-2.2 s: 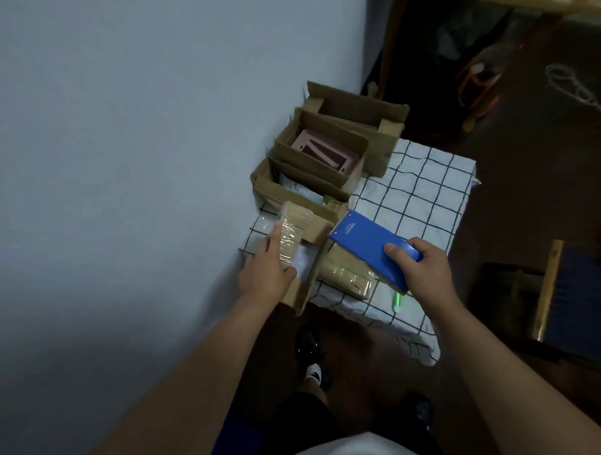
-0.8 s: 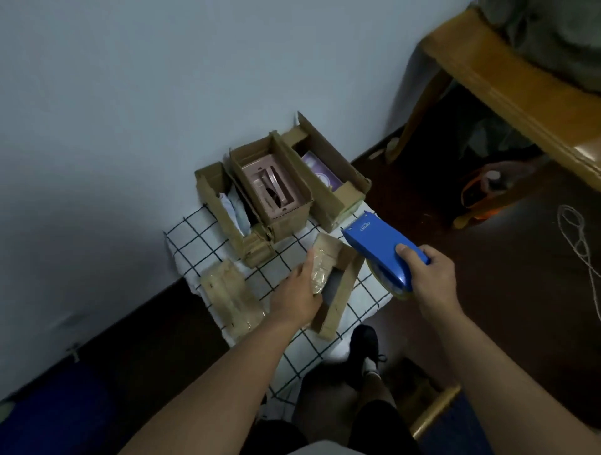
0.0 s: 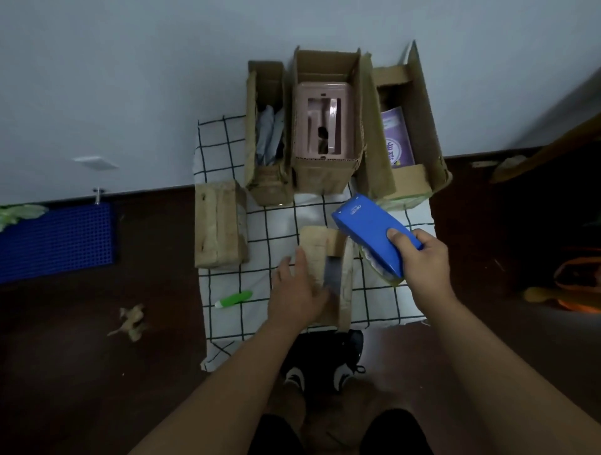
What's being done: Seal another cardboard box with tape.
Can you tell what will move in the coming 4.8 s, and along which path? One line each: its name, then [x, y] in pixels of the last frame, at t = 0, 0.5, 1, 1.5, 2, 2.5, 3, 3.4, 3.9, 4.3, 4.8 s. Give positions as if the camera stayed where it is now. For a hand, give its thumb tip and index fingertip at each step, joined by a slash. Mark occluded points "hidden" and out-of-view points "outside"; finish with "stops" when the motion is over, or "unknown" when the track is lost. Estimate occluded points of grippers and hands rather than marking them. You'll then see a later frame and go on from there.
blue tape dispenser: [374, 234] [370, 233] [415, 229] [411, 321] [427, 319] [422, 339] [431, 304] [425, 294] [416, 307] [409, 318] [437, 309]
small cardboard box with label: [324, 278] [325, 281] [318, 277] [326, 304] [350, 308] [352, 316] [355, 307] stops
left hand: [329, 284]/[297, 247] [335, 254]/[327, 254] [323, 246]/[316, 256] [337, 295]/[313, 261] [363, 301]/[333, 288] [348, 320]/[351, 294] [368, 308]/[359, 268] [368, 314]/[355, 269] [357, 293]/[357, 283] [347, 287]/[358, 291] [311, 264]/[316, 273]
right hand: [390, 231]/[400, 251] [391, 230]/[399, 248] [441, 233]/[439, 238] [438, 326]/[429, 325] [460, 340]/[447, 313] [451, 351]/[439, 336] [465, 313]/[451, 306] [454, 295]/[443, 299] [449, 313]/[431, 303] [438, 322]/[439, 319] [458, 300]/[463, 311]

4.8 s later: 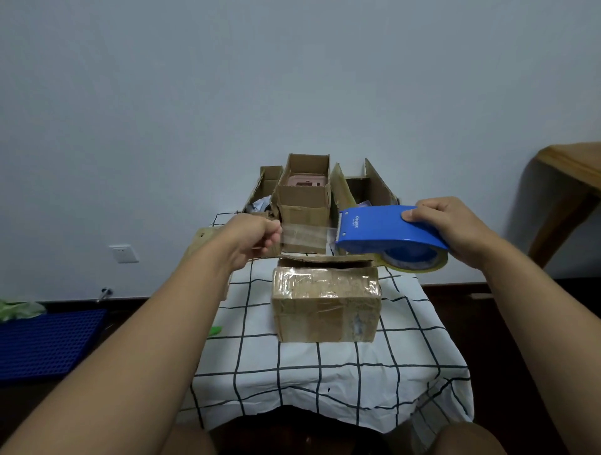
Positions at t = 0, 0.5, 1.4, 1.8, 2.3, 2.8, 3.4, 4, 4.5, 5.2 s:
blue tape dispenser: [390, 235] [376, 230] [363, 240] [366, 226] [366, 238] [373, 247] [366, 248] stops
left hand: [277, 224]/[281, 230] [269, 235]/[271, 239] [263, 259]/[263, 263] [256, 236]/[256, 240] [258, 241]/[257, 244] [269, 258]/[270, 262] [269, 271]/[270, 275] [276, 275]/[285, 280] [262, 258]/[266, 252] [351, 297]/[330, 251]
right hand: [400, 210]/[413, 230] [379, 207]/[387, 222] [373, 221]/[368, 230] [379, 207]/[376, 216] [375, 214]/[374, 225] [381, 226]/[381, 236] [374, 226]/[374, 236] [374, 225]/[373, 235] [373, 226]/[374, 235] [375, 227]/[384, 243]

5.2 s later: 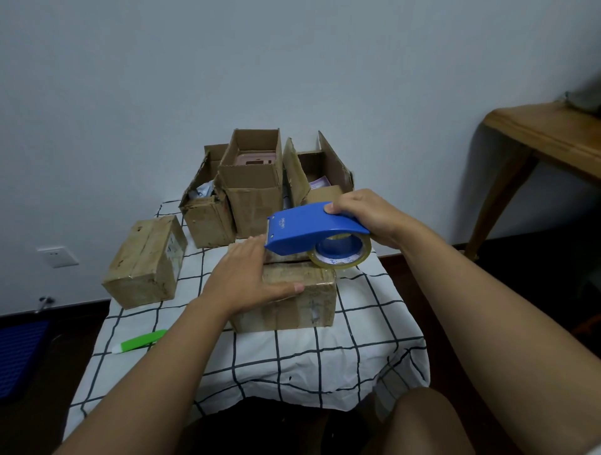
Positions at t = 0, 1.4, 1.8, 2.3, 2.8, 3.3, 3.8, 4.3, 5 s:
blue tape dispenser: [316, 233] [378, 248] [376, 250] [381, 255] [393, 260] [397, 267] [384, 266] [382, 260] [371, 249]
small cardboard box with label: [285, 291] [285, 291] [285, 291] [285, 291] [285, 291] [285, 291] [285, 291] [285, 291] [262, 285]
left hand: [302, 283]/[279, 235] [298, 282]/[299, 247] [324, 264]/[307, 245] [336, 269]/[328, 238] [336, 266]/[327, 240] [332, 264]/[328, 242] [334, 263]/[340, 252] [338, 264]/[339, 249] [316, 292]/[299, 252]
right hand: [323, 205]/[333, 222] [388, 228]/[394, 240] [383, 232]/[390, 245] [393, 239]/[397, 251] [405, 245]/[417, 257] [407, 248]/[416, 263] [384, 246]/[400, 258] [386, 247]/[404, 260] [384, 231]/[394, 250]

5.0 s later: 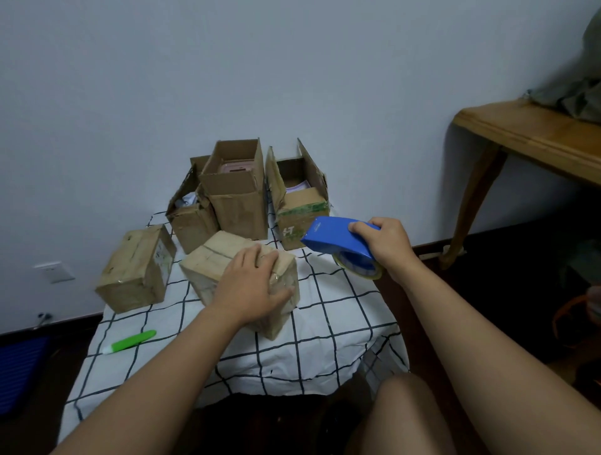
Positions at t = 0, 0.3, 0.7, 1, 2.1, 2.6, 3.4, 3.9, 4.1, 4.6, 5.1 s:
blue tape dispenser: [340, 242] [325, 244] [314, 244] [298, 241] [291, 237] [305, 235] [315, 235] [324, 236] [325, 236] [314, 232] [296, 226]
small cardboard box with label: [241, 281] [243, 278] [234, 282] [222, 285] stops
left hand: [290, 284]/[275, 249] [273, 289]/[266, 249] [259, 299]/[257, 255] [209, 314]/[219, 274] [241, 284]/[217, 259] [263, 282]/[245, 254] [285, 274]/[273, 262] [279, 277]/[274, 260] [281, 283]/[271, 248] [274, 281]/[249, 250] [238, 278]/[210, 253]
right hand: [350, 225]/[361, 242] [334, 226]/[347, 242] [323, 225]/[333, 242] [309, 220]/[319, 238] [304, 216]/[309, 232] [319, 215]/[327, 234] [331, 217]/[338, 235] [340, 219]/[345, 236] [342, 219]/[347, 237] [330, 214]/[335, 232] [312, 208]/[318, 227]

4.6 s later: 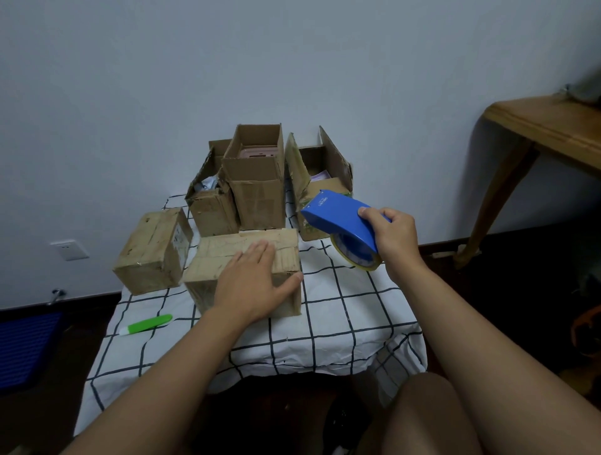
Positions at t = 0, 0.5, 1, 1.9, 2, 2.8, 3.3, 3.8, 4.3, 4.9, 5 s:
blue tape dispenser: [342, 224] [324, 217] [316, 218] [320, 223] [320, 223] [309, 246] [303, 246] [299, 248] [313, 253] [336, 258] [337, 259]
small cardboard box with label: [243, 272] [243, 272] [244, 276] [245, 264] [248, 265] [255, 276] [263, 273] stops
left hand: [300, 272]/[272, 239] [264, 267]/[232, 240] [255, 278]/[217, 242] [255, 270]/[218, 247] [256, 273]/[226, 254] [240, 266]/[242, 245] [230, 242]/[243, 244] [236, 236]/[246, 246] [217, 254]/[222, 254] [222, 268]/[218, 268] [224, 272]/[222, 274]
right hand: [360, 206]/[363, 225] [343, 199]/[347, 218] [335, 200]/[340, 219] [340, 205]/[345, 225] [340, 205]/[344, 225] [324, 221]/[329, 240] [316, 221]/[325, 242] [314, 225]/[321, 244] [323, 232]/[333, 249] [341, 235]/[356, 248] [341, 236]/[356, 250]

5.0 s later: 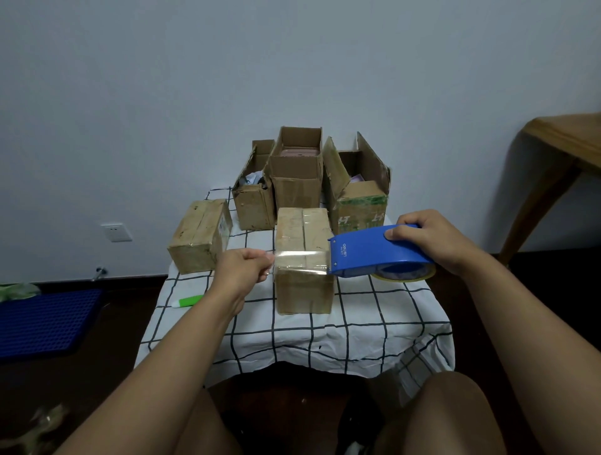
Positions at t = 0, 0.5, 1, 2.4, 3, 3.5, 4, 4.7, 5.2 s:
blue tape dispenser: [378, 252] [382, 252] [381, 253] [376, 262] [398, 261] [398, 265] [389, 268] [386, 266] [387, 272]
left hand: [270, 256]/[268, 258] [274, 260]/[274, 266] [275, 262]/[274, 268] [309, 268]/[310, 269] [311, 289]/[318, 262] [327, 285]/[324, 272] [325, 282]/[328, 262] [317, 283]/[331, 258] [316, 287]/[332, 257]
right hand: [385, 230]/[397, 246] [383, 227]/[400, 244] [382, 226]/[396, 245] [378, 236]/[395, 254] [403, 237]/[420, 255] [404, 242]/[417, 262] [389, 245]/[408, 262] [373, 236]/[391, 250] [372, 240]/[397, 253]

